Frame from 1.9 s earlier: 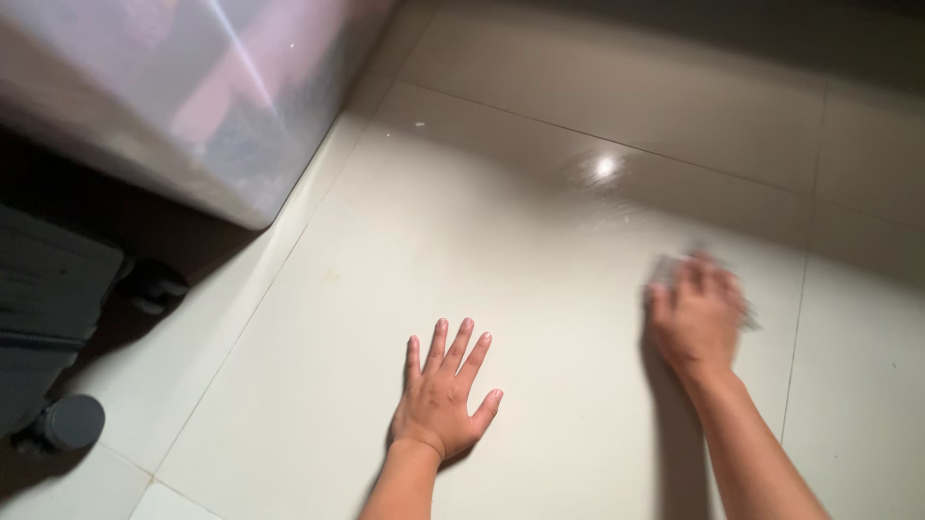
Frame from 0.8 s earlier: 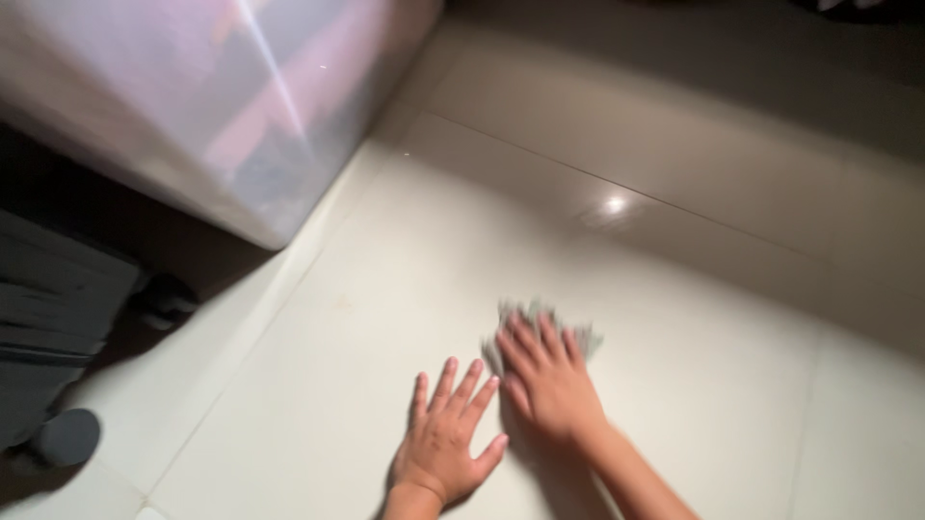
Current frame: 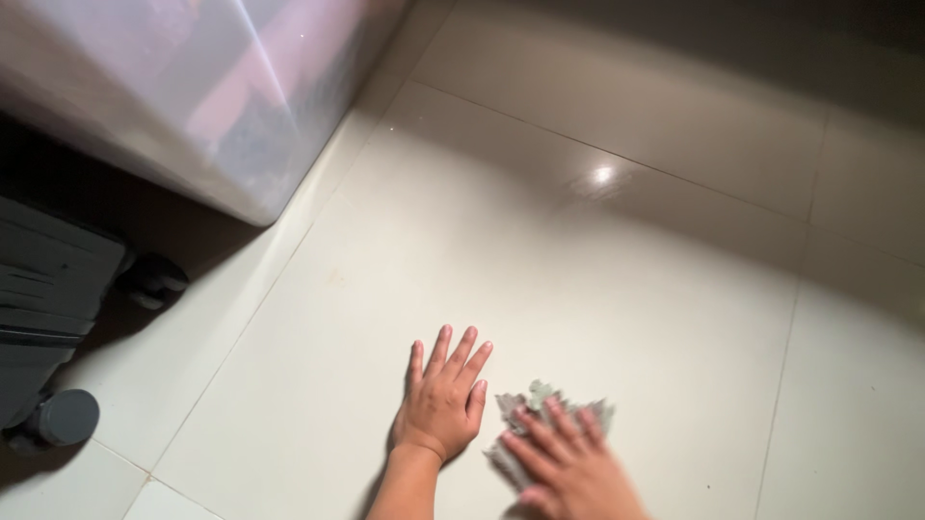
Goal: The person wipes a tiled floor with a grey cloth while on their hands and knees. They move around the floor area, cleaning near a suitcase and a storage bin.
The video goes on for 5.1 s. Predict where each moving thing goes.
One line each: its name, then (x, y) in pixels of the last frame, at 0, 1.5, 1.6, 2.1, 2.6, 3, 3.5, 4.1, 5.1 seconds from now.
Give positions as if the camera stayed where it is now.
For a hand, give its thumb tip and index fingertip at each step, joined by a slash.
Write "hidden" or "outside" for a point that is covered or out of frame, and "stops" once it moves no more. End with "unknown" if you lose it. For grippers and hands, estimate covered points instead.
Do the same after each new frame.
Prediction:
grey cloth: (549, 429) (702, 375) (614, 380) (747, 351) (692, 384) (642, 486) (684, 493) (516, 453) (269, 419)
left hand: (483, 383)/(488, 344) (480, 377)/(491, 339) (482, 377)/(492, 339) (483, 377)/(493, 339) (484, 370)/(493, 331) (486, 368)/(492, 328) (503, 382)/(501, 334) (517, 496)/(544, 452) (323, 430)/(300, 389)
right hand: (517, 493)/(511, 432) (651, 361)/(678, 328) (574, 398)/(594, 349) (704, 346)/(720, 313) (658, 407)/(651, 369) (591, 511)/(596, 462) (628, 464)/(664, 436) (597, 482)/(609, 450) (565, 474)/(589, 444)

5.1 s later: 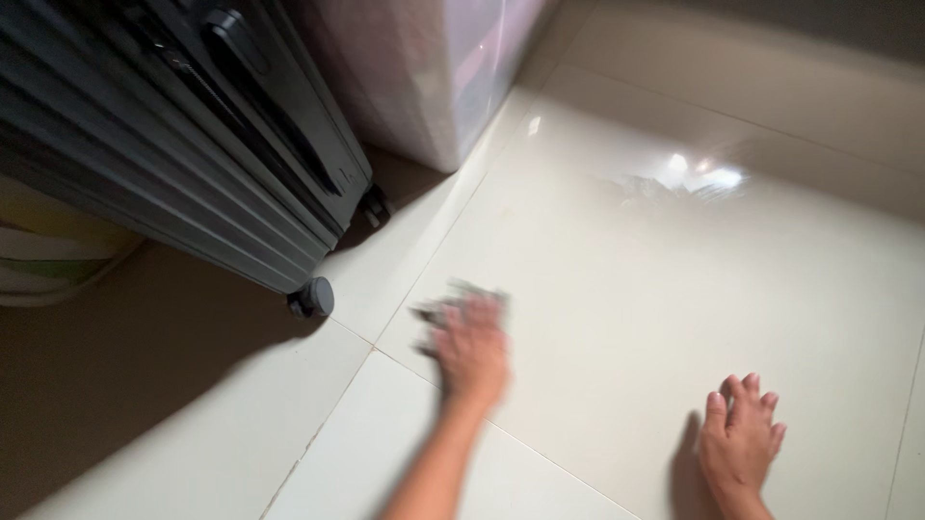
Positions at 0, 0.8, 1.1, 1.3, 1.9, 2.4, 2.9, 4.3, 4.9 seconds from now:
grey cloth: (462, 318) (478, 371) (456, 358) (354, 286) (363, 255) (375, 264) (419, 292) (588, 389) (819, 384)
left hand: (502, 333)/(489, 296) (518, 402)/(515, 360) (471, 375)/(494, 340) (373, 293)/(366, 262) (388, 255)/(364, 234) (413, 273)/(400, 242) (445, 318)/(447, 282) (577, 396)/(570, 324) (570, 396)/(591, 346)
right hand: (714, 396)/(735, 375) (561, 402)/(586, 366) (526, 389)/(542, 350) (523, 385)/(540, 347) (530, 392)/(547, 356) (528, 391)/(544, 354) (524, 390)/(541, 354) (575, 426)/(590, 388) (789, 400)/(823, 375)

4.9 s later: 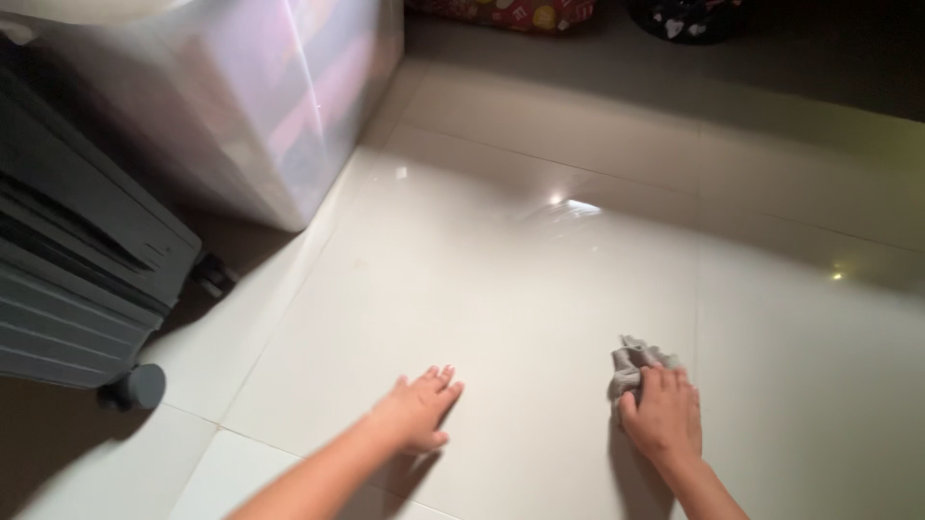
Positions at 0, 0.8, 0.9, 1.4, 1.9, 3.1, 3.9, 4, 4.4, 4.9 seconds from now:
grey cloth: (642, 376) (705, 408) (686, 418) (807, 405) (724, 374) (695, 318) (739, 266) (726, 280) (735, 277) (778, 251)
left hand: (440, 438)/(455, 383) (605, 414)/(607, 359) (615, 405)/(614, 353) (637, 415)/(622, 368) (686, 389)/(668, 344) (659, 355)/(650, 318) (661, 359)/(645, 323) (660, 361)/(644, 324) (659, 357)/(642, 320) (667, 357)/(653, 318)
right hand: (623, 395)/(644, 367) (670, 451)/(660, 402) (643, 459)/(637, 411) (752, 415)/(758, 375) (691, 404)/(685, 364) (669, 353)/(650, 324) (701, 268)/(701, 244) (682, 290)/(685, 262) (698, 298)/(685, 277) (735, 268)/(736, 244)

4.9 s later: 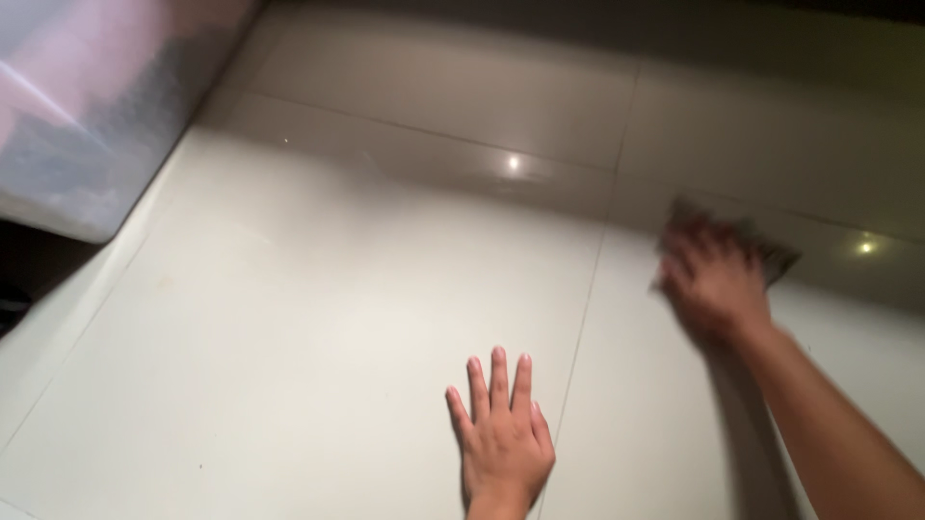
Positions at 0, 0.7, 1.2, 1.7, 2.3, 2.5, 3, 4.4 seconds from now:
grey cloth: (723, 246) (634, 176) (764, 242) (658, 358) (633, 484) (654, 464) outside outside
left hand: (532, 406)/(519, 354) (533, 404)/(520, 353) (528, 399)/(517, 348) (552, 407)/(517, 343) (548, 407)/(523, 349) (547, 404)/(529, 350) (503, 389)/(485, 333) outside/(574, 474)
right hand: (663, 268)/(673, 232) (567, 198)/(576, 180) (696, 258)/(704, 223) (644, 426)/(624, 376) outside/(570, 489) outside/(601, 471) outside outside/(636, 508)

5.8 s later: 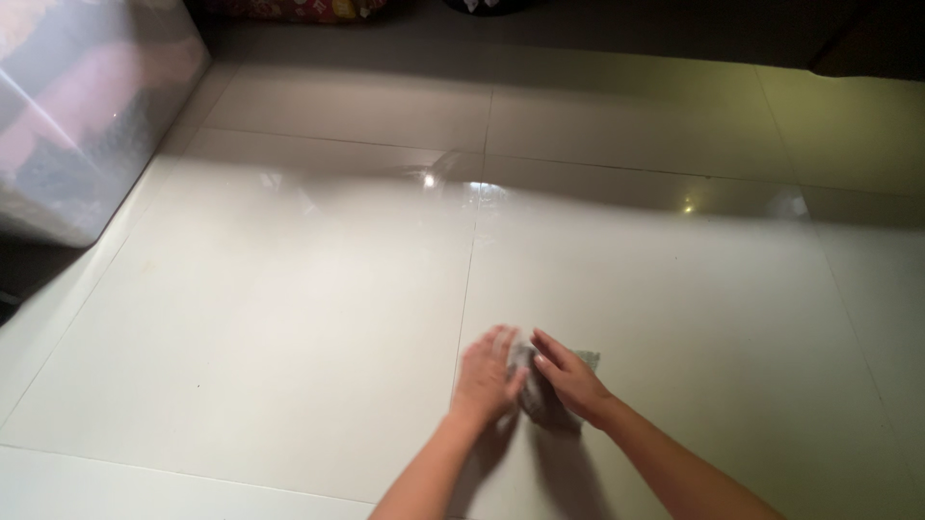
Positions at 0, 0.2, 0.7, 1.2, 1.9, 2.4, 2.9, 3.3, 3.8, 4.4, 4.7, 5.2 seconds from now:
grey cloth: (546, 378) (539, 382) (419, 327) (482, 356) (447, 260) (482, 283) (524, 259) (477, 218) (461, 230) (495, 254) (514, 283) (516, 295)
left hand: (525, 371)/(512, 329) (545, 415)/(549, 373) (448, 328)/(415, 303) (489, 386)/(495, 352) (452, 278)/(453, 245) (490, 305)/(497, 272) (538, 282)/(543, 255) (495, 235)/(491, 206) (478, 244)/(473, 216) (509, 268)/(513, 243) (531, 305)/(539, 283) (534, 318)/(533, 297)
right hand: (544, 360)/(542, 336) (563, 371)/(568, 339) (579, 415)/(583, 370) (572, 355)/(580, 322) (548, 299)/(551, 274) (555, 295)/(555, 273) (556, 300)/(557, 281) (559, 299)/(557, 278) (562, 297)/(558, 278) (562, 297)/(558, 277) (568, 301)/(558, 276) (570, 307)/(557, 277)

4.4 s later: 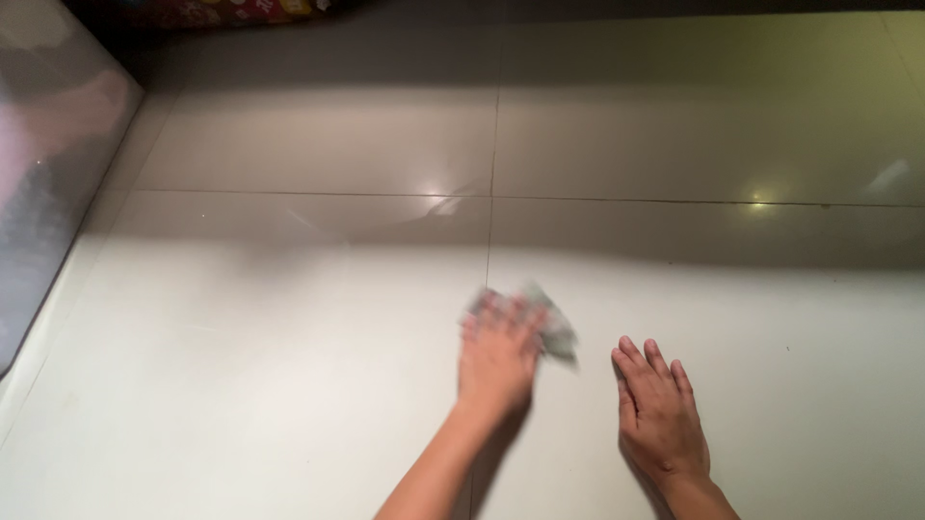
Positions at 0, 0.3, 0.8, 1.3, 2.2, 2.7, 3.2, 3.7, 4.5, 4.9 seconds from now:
grey cloth: (523, 324) (553, 365) (557, 385) (557, 336) (467, 305) (540, 421) (579, 397) (582, 414) (632, 395) (631, 374)
left hand: (544, 344)/(547, 305) (580, 401)/(588, 362) (587, 422)/(582, 386) (598, 367)/(572, 315) (498, 328)/(482, 279) (551, 464)/(564, 398) (623, 439)/(606, 374) (551, 430)/(529, 377) (532, 417)/(532, 377) (529, 417)/(529, 378)
right hand: (624, 384)/(615, 350) (633, 388)/(615, 348) (636, 397)/(613, 352) (639, 399)/(614, 349) (642, 395)/(615, 350) (640, 385)/(622, 344) (627, 380)/(629, 341) (573, 418)/(568, 377) (611, 441)/(596, 398) (600, 408)/(598, 361)

